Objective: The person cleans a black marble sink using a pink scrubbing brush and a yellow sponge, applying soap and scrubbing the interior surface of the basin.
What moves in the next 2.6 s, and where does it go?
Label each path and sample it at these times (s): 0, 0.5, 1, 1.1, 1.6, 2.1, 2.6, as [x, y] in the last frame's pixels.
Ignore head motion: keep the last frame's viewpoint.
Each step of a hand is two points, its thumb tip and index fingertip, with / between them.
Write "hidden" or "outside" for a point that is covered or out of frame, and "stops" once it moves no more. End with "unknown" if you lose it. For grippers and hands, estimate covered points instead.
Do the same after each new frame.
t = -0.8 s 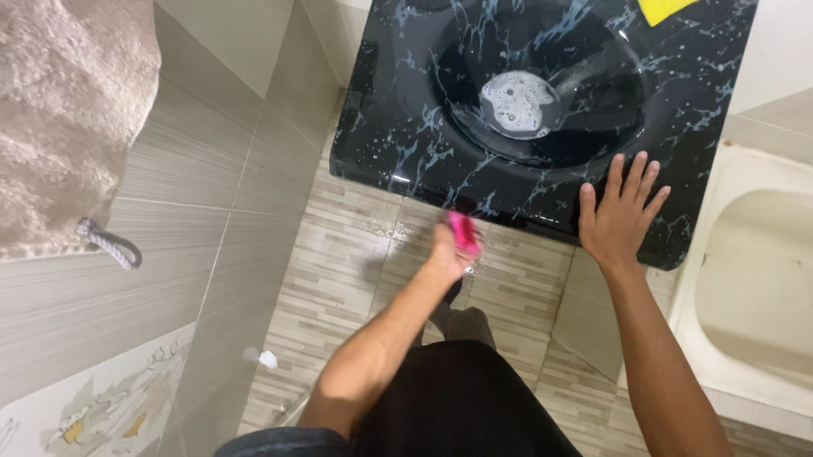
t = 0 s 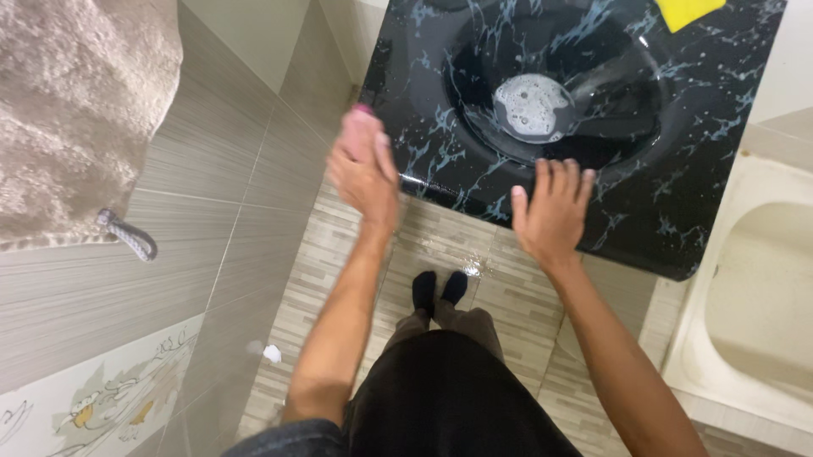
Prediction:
pink scrubbing brush: [360, 133] [398, 191] [465, 200] [444, 190] [402, 131] [416, 88] [462, 126]
left hand: [396, 142]/[390, 143] [409, 194]/[385, 192] [454, 197]/[459, 192] [436, 186]/[444, 183] [421, 147]/[409, 122] [443, 114]/[434, 97] [461, 138]/[456, 126]
right hand: [520, 188]/[547, 162] [498, 186]/[524, 157] [497, 187]/[522, 156] [495, 188]/[521, 156] [495, 187]/[520, 155] [509, 182]/[523, 159] [509, 181]/[525, 157]

